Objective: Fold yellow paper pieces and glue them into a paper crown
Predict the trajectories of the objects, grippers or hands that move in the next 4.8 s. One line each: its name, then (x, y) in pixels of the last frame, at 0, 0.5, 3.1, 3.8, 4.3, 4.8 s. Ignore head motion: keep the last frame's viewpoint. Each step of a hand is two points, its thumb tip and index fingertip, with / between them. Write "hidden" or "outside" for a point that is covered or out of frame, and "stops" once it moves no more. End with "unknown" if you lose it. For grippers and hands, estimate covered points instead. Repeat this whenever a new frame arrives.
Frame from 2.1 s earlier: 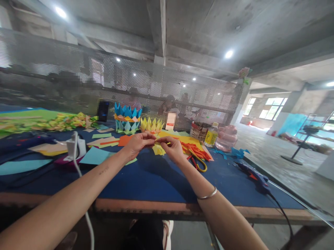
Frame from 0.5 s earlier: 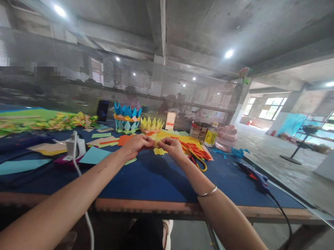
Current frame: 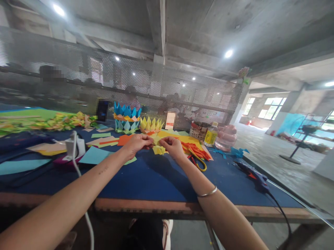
folded yellow paper piece: (156, 140) (157, 141) (164, 136) (164, 138) (164, 138) (165, 141)
left hand: (158, 141)/(154, 142) (157, 141)/(154, 143) (165, 137)/(163, 138) (165, 138)/(164, 137) (165, 138)/(164, 140) (169, 144)/(166, 147)
right hand: (160, 141)/(161, 143) (161, 141)/(162, 143) (191, 122)/(190, 118) (179, 146)/(177, 147) stops

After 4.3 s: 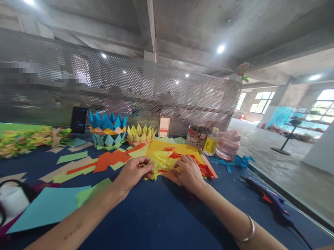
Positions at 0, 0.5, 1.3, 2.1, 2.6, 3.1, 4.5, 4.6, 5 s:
dark blue hot glue gun: (267, 193) (267, 193) (267, 193) (267, 193) (267, 193) (275, 193) (188, 158) (187, 160) (187, 168)
folded yellow paper piece: (156, 163) (156, 168) (152, 164) (148, 161) (154, 164) (156, 167) (157, 161) (157, 161) (157, 168)
left hand: (157, 164)/(155, 165) (162, 173)/(158, 174) (157, 163)/(153, 163) (154, 163)/(151, 156) (156, 166)/(155, 162) (158, 168)/(155, 165) (151, 162)/(156, 162) (152, 163)/(156, 163) (154, 166)/(155, 170)
right hand: (174, 169)/(175, 168) (173, 168)/(173, 170) (173, 168)/(169, 168) (204, 164)/(200, 164) (281, 196)/(296, 218) (277, 203)/(284, 216) (182, 167)/(182, 171) (182, 169)/(182, 173) (182, 175)/(180, 176)

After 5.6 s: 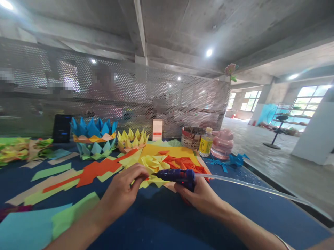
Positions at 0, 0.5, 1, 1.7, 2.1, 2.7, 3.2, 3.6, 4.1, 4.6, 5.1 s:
dark blue hot glue gun: (181, 177) (181, 178) (181, 178) (183, 175) (188, 176) (256, 185) (250, 187) (252, 191) (254, 195) stops
folded yellow paper piece: (150, 178) (150, 179) (150, 178) (148, 171) (147, 170) (145, 169) (145, 170) (145, 169) (143, 169) (145, 170) (148, 176)
folded yellow paper piece: hidden hidden hidden hidden hidden hidden hidden hidden (165, 175) (162, 168) (157, 175)
left hand: (145, 174)/(148, 179) (146, 175)/(149, 180) (144, 174)/(148, 177) (143, 171)/(145, 175) (142, 171)/(144, 174) (142, 171)/(144, 174) (141, 172)/(145, 173) (139, 171)/(143, 173) (139, 171)/(142, 172) (143, 173)/(142, 175) (148, 178)/(145, 179)
right hand: (174, 184)/(174, 187) (174, 185)/(173, 186) (175, 184)/(175, 187) (178, 182)/(177, 184) (184, 183)/(184, 187) (249, 190)/(256, 199) (249, 190)/(256, 202) (256, 189)/(262, 196) (162, 184)/(164, 171) (166, 169)/(170, 175) (162, 174)/(167, 181)

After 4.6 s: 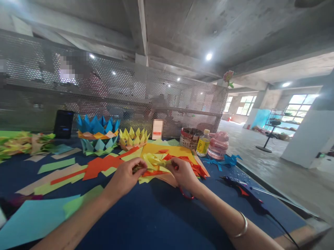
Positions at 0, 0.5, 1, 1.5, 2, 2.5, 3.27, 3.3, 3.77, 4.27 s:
folded yellow paper piece: (148, 166) (151, 172) (151, 173) (151, 173) (151, 174) (152, 174) (152, 173) (152, 173) (152, 172) (149, 177)
folded yellow paper piece: (163, 165) (159, 170) (158, 172) (157, 174) (157, 174) (157, 175) (158, 175) (158, 175) (161, 174) (162, 178)
left hand: (146, 169)/(146, 170) (151, 173)/(148, 174) (152, 173)/(148, 175) (152, 173)/(149, 176) (152, 173)/(149, 176) (152, 173)/(148, 176) (151, 173)/(148, 178) (151, 173)/(148, 178) (152, 173)/(150, 176) (158, 181)/(157, 178)
right hand: (167, 166)/(170, 171) (164, 170)/(168, 177) (163, 172)/(165, 178) (162, 174)/(163, 179) (162, 174)/(162, 180) (161, 175)/(163, 181) (159, 178)/(168, 182) (158, 178)/(168, 182) (157, 180)/(167, 183) (159, 183)/(166, 187)

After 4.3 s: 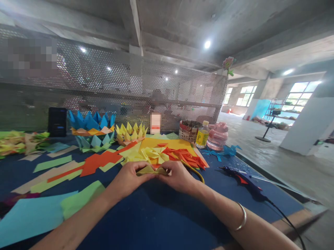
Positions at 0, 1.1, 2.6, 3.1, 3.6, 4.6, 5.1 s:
dark blue hot glue gun: (243, 177) (243, 177) (243, 177) (243, 177) (243, 177) (226, 149) (183, 154)
folded yellow paper piece: (147, 170) (145, 168) (152, 169) (149, 166) (150, 167) (148, 162) (144, 158)
folded yellow paper piece: (161, 171) (157, 170) (159, 170) (148, 173) (148, 174) hidden hidden
right hand: (158, 176)/(165, 179) (156, 176)/(165, 178) (156, 178)/(159, 173) (220, 160)/(219, 164) (246, 182)/(256, 192) (216, 152)/(217, 161) (174, 161)/(173, 157)

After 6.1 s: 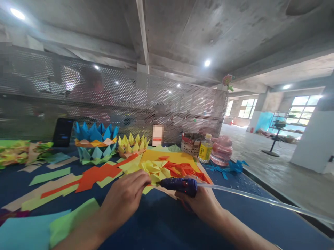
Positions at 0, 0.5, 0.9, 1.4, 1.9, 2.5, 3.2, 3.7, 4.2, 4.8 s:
dark blue hot glue gun: (183, 185) (183, 185) (184, 185) (186, 181) (209, 178) (253, 196) (257, 207) stops
folded yellow paper piece: (152, 182) (152, 182) (152, 182) (149, 177) (145, 171) (142, 169) (132, 159) (129, 157) (137, 165) (146, 178)
folded yellow paper piece: (156, 185) (156, 185) (156, 185) (154, 179) (149, 173) (147, 170) (139, 158) (136, 156) (143, 165) (151, 178)
folded yellow paper piece: hidden hidden hidden hidden hidden hidden hidden (131, 182) (144, 177) (160, 172)
left hand: (145, 182)/(151, 184) (144, 182)/(152, 185) (144, 182)/(152, 184) (142, 178)/(148, 181) (141, 173)/(143, 176) (139, 171)/(141, 173) (129, 162)/(130, 164) (125, 160)/(128, 161) (136, 168)/(137, 170) (147, 179)/(144, 183)
right hand: (177, 191)/(180, 187) (178, 191)/(183, 190) (178, 190)/(183, 188) (180, 186)/(185, 188) (202, 186)/(204, 183) (251, 196)/(262, 211) (147, 181)/(155, 177) (132, 184)/(137, 180) unknown

